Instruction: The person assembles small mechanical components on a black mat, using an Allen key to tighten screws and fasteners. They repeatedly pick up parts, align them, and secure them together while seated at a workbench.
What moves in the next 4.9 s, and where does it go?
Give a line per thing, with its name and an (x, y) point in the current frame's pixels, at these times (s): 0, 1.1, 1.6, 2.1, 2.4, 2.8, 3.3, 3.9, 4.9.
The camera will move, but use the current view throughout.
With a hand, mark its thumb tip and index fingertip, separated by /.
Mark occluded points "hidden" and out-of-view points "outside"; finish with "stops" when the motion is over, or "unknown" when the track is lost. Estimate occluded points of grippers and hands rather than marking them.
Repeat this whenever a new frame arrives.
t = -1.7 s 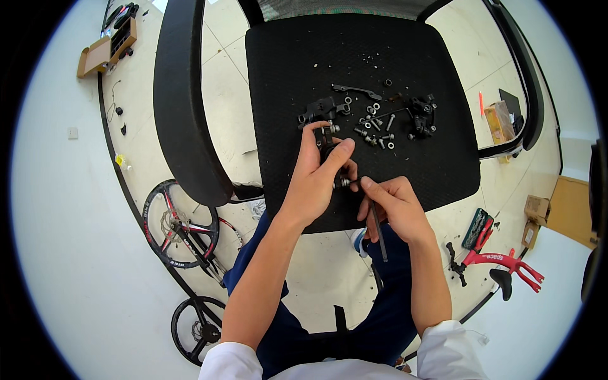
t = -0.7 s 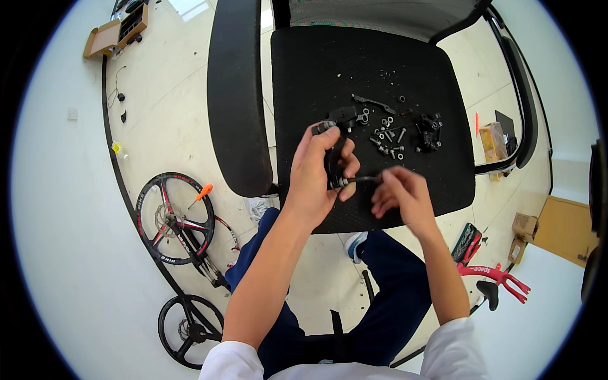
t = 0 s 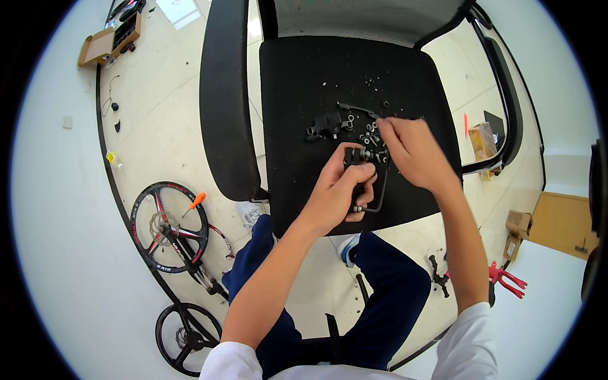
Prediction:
black bicycle brake caliper: (359, 180) (329, 161) (321, 158) (330, 163) (336, 165) (334, 162) (348, 197) (347, 195) (353, 191)
large Allen key: (385, 180) (373, 187) (367, 216) (352, 193) (352, 195) (356, 193) (379, 177) (371, 178) (372, 222)
left hand: (367, 162)/(367, 154) (328, 133)/(334, 138) (336, 143)/(333, 142) (327, 131)/(331, 157) (339, 135)/(340, 159) (322, 127)/(331, 152) (354, 162)/(363, 176) (353, 169)/(359, 175) (360, 184)/(360, 172)
right hand: (381, 122)/(392, 143) (383, 181)/(378, 203) (368, 238)/(365, 263) (351, 194)/(347, 211) (355, 194)/(351, 219) (366, 184)/(363, 213) (386, 178)/(380, 198) (376, 180)/(370, 194) (377, 176)/(374, 206)

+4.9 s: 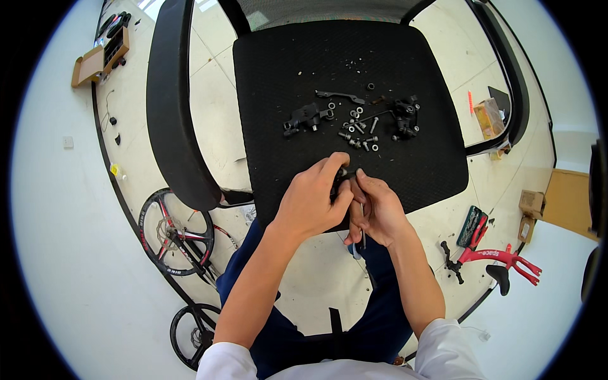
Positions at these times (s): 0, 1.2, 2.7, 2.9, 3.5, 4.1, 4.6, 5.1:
black bicycle brake caliper: (337, 185) (347, 200) (357, 201) (362, 210) (368, 205) (351, 209) (334, 204) (326, 172)
large Allen key: (362, 217) (363, 134) (402, 141) (407, 145) (410, 147) (392, 173) (383, 170) (358, 166)
left hand: (345, 177)/(343, 164) (349, 164)/(362, 186) (360, 172)/(367, 188) (365, 180)/(366, 195) (363, 175)/(361, 191) (372, 206)/(362, 191) (342, 181)/(349, 178) (331, 158)/(329, 152)
right hand: (364, 166)/(363, 199) (361, 118)/(362, 150) (408, 116)/(397, 156) (421, 108)/(411, 151) (422, 113)/(407, 157) (395, 128)/(375, 138) (378, 161)/(388, 152) (359, 168)/(355, 212)

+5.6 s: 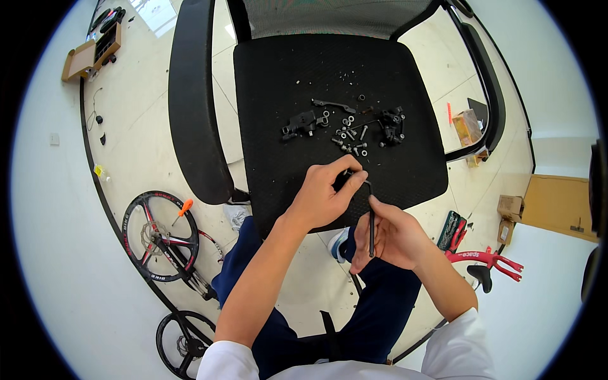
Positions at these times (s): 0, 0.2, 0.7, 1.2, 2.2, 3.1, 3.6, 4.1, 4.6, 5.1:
black bicycle brake caliper: (341, 181) (342, 181) (347, 208) (315, 177) (322, 175) (347, 195) (349, 199) (356, 194) (344, 195) (325, 193)
large Allen key: (371, 218) (369, 200) (367, 174) (365, 150) (357, 160) (394, 137) (390, 137) (390, 143) (385, 146) (373, 160)
left hand: (360, 178)/(354, 174) (360, 167)/(356, 176) (364, 181)/(362, 201) (323, 139)/(322, 157) (326, 147)/(333, 155) (349, 178)/(365, 177) (351, 183)/(362, 179) (364, 183)/(360, 182) (365, 172)/(360, 181) (340, 159)/(341, 171)
right hand: (376, 195)/(360, 242) (375, 254)/(366, 250) (367, 194)/(339, 163) (362, 172)/(373, 187) (363, 167)/(363, 169) (398, 130)/(389, 139) (393, 130)/(385, 142) (393, 135)/(384, 147) (397, 145)/(404, 118) (376, 151)/(388, 137)

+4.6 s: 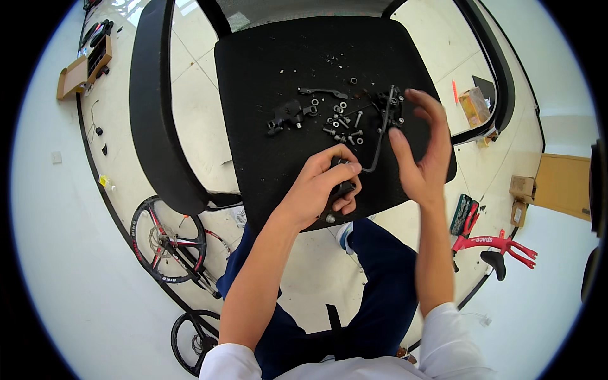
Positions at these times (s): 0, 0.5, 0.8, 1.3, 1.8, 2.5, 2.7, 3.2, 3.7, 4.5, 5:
black bicycle brake caliper: (340, 190) (318, 190) (308, 153) (326, 167) (331, 174) (341, 187) (348, 189) (335, 163) (315, 156) (318, 158) (320, 160)
large Allen key: (383, 133) (367, 150) (332, 160) (357, 202) (374, 142) (386, 112) (396, 121) (379, 131) (390, 143) (405, 162) (405, 162)
left hand: (362, 164)/(357, 173) (331, 152)/(334, 165) (320, 138)/(315, 141) (343, 159)/(335, 160) (350, 173)/(342, 162) (339, 161)/(354, 157) (342, 166)/(360, 164) (328, 148)/(341, 137) (324, 159)/(314, 142) (314, 152)/(316, 138) (318, 152)/(316, 135)
right hand: (396, 131)/(402, 101) (373, 140)/(386, 123) (335, 173)/(347, 209) (356, 255)/(365, 237) (391, 84)/(389, 109) (393, 101)/(379, 119) (406, 108)/(393, 124) (372, 131)/(372, 142) (367, 140)/(368, 132) (334, 140)/(330, 129) (332, 147)/(331, 141)

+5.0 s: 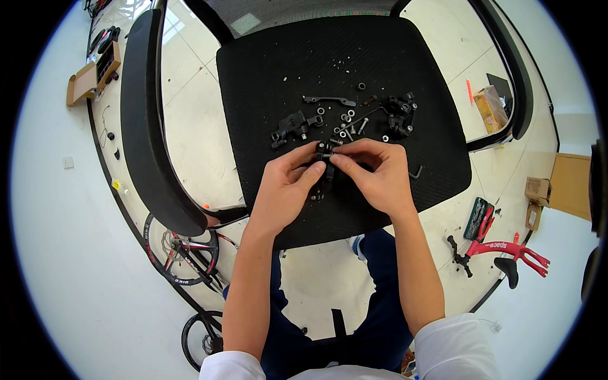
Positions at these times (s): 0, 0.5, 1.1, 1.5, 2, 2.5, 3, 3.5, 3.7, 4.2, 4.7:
black bicycle brake caliper: (324, 172) (326, 168) (348, 180) (346, 176) (343, 180) (344, 181) (350, 181) (346, 182) (345, 182) (344, 177) (340, 174)
left hand: (322, 164)/(321, 145) (336, 172)/(319, 148) (330, 188)/(332, 164) (339, 188)/(333, 166) (330, 170)/(333, 158) (331, 172)/(335, 161) (355, 204)/(348, 156) (345, 202)/(341, 158) (345, 202)/(340, 159) (350, 188)/(341, 157) (352, 179)/(343, 153)
right hand: (336, 159)/(335, 152) (338, 154)/(340, 153) (359, 146)/(357, 143) (365, 149)/(364, 142) (367, 171)/(365, 164) (362, 168)/(364, 163) (365, 169)/(366, 165) (363, 171)/(364, 169) (361, 172)/(366, 173) (362, 172)/(360, 164) (358, 164)/(365, 165)

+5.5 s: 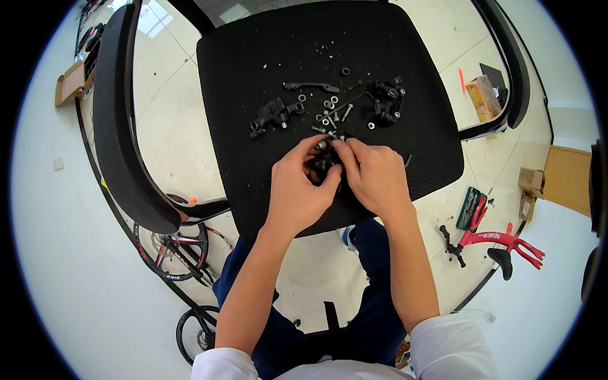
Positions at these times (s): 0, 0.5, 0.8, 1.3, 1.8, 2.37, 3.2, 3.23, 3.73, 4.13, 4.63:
black bicycle brake caliper: (323, 163) (327, 167) (332, 166) (349, 187) (348, 194) (342, 186) (325, 180) (328, 183) (302, 171) (295, 178) (318, 215)
large Allen key: (408, 162) (380, 133) (383, 155) (392, 155) (386, 156) (377, 144) (315, 174) (312, 175) (286, 199) (351, 144) (336, 178)
left hand: (337, 167)/(327, 141) (321, 151)/(327, 150) (326, 147)/(329, 146) (351, 158)/(351, 168) (361, 170)/(353, 176) (350, 158)/(349, 164) (345, 172)/(347, 162) (350, 181)/(353, 171) (312, 146)/(314, 140) (301, 143)/(309, 137) (343, 195)/(346, 192)
right hand: (342, 145)/(354, 158) (375, 141)/(384, 142) (376, 117)/(371, 114) (396, 104)/(379, 108) (391, 106)/(382, 112) (378, 122)/(383, 110) (292, 177)/(318, 175) (292, 142)/(321, 147) (272, 240)/(287, 232) (397, 110)/(388, 136) (294, 97)/(323, 123)

